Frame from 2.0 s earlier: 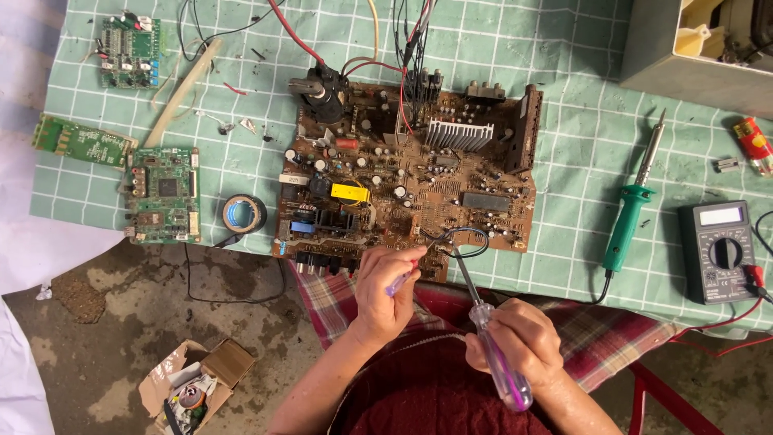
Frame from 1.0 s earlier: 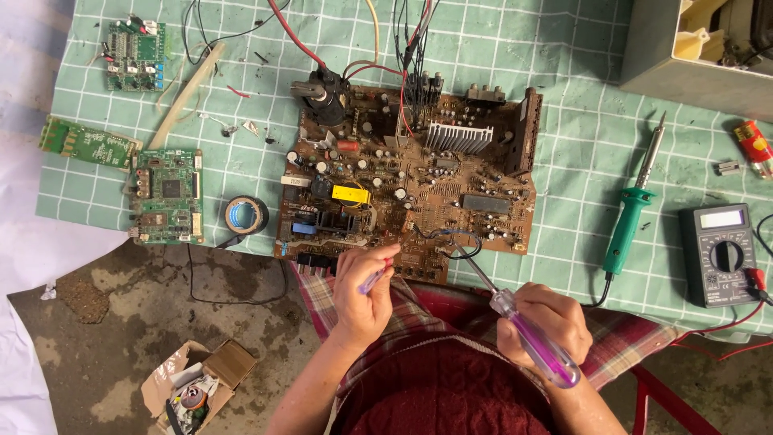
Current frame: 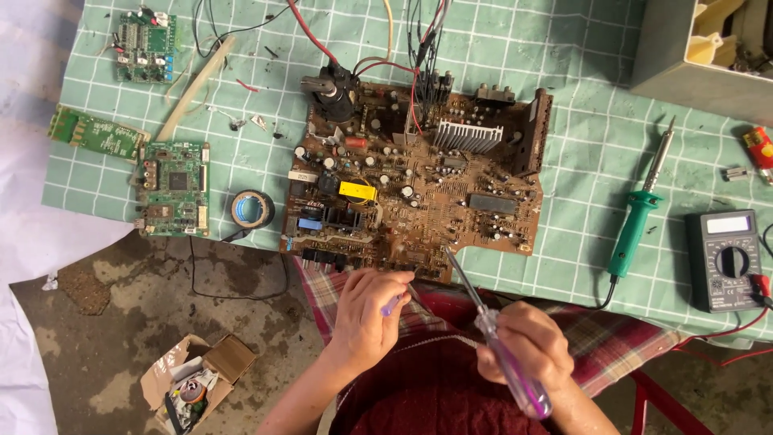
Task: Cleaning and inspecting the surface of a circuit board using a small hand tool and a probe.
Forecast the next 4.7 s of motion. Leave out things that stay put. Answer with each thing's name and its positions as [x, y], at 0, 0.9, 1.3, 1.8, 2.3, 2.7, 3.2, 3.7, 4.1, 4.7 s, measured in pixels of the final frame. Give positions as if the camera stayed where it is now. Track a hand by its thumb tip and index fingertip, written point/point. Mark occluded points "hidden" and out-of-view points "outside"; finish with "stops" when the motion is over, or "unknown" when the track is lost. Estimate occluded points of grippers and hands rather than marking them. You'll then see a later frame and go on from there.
large screwdriver with clear purple handle: [495, 336] [464, 298] [467, 301] [463, 305] [465, 307] [460, 314] [456, 318] [454, 305] [449, 306] [451, 293]
small purple-handled screwdriver probe: [395, 300] [392, 275] [395, 270] [394, 278] [394, 273] [387, 266] [389, 271] [382, 270] [375, 271] [379, 247]
left hand: [406, 294]/[402, 289] [401, 271]/[398, 265] [402, 265]/[400, 261] [401, 274]/[397, 271] [402, 270]/[398, 264] [396, 262]/[391, 257] [398, 267]/[392, 260] [388, 268]/[383, 262] [381, 270]/[376, 265] [388, 246]/[381, 240]
right hand: [485, 352]/[505, 343] [446, 314]/[467, 298] [451, 318]/[474, 299] [446, 324]/[466, 302] [446, 322]/[467, 305] [444, 330]/[462, 312] [439, 333]/[459, 315] [439, 324]/[458, 304] [434, 325]/[452, 304] [435, 315]/[454, 296]

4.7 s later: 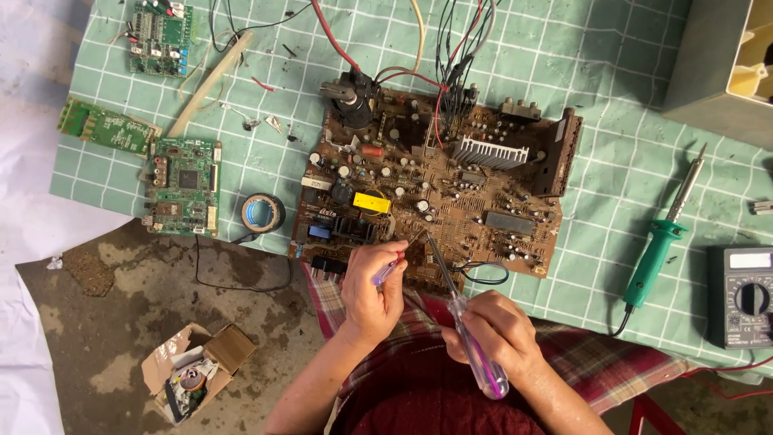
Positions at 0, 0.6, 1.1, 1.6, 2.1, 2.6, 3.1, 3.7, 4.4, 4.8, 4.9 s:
large screwdriver with clear purple handle: [464, 318] [495, 299] [517, 282] [516, 276] [507, 299] [512, 311] [501, 311] [492, 327] [515, 312] [516, 308] [524, 313]
small purple-handled screwdriver probe: [393, 265] [379, 256] [387, 252] [397, 254] [406, 257] [417, 246] [423, 247] [423, 248] [439, 254] stops
left hand: [402, 264]/[396, 258] [388, 255]/[381, 248] [394, 253]/[389, 242] [406, 253]/[402, 242] [411, 255]/[411, 246] [428, 245]/[424, 234] [432, 248]/[429, 235] [435, 245]/[434, 238] [450, 250]/[452, 242] stops
right hand: [446, 338]/[468, 321] [482, 313]/[500, 297] [518, 292]/[533, 274] [517, 290]/[532, 270] [503, 297]/[508, 301] [502, 312]/[519, 306] [485, 322]/[503, 311] [474, 335]/[487, 328] [500, 321]/[516, 311] [502, 317]/[516, 308] [519, 315]/[528, 318]

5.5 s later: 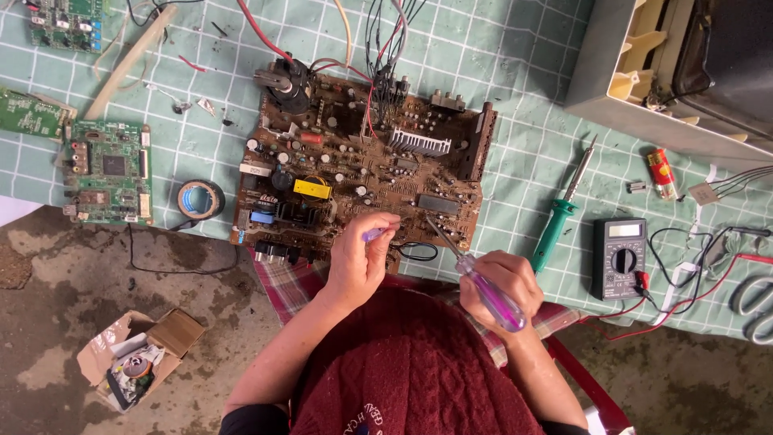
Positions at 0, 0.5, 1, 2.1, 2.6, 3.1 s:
large screwdriver with clear purple handle: [473, 272] [488, 261] [533, 264] [481, 297] [535, 245] [515, 234]
small purple-handled screwdriver probe: [379, 232] [387, 231] [395, 231] [403, 243] stops
left hand: [385, 231]/[390, 224] [393, 230]/[397, 222] [407, 230]/[408, 224] [413, 240]/[414, 236] stops
right hand: [467, 275]/[480, 269] [485, 261]/[496, 254] [540, 263]/[547, 258] [472, 306]/[487, 296] [543, 241]/[539, 237] [517, 228]/[521, 228]

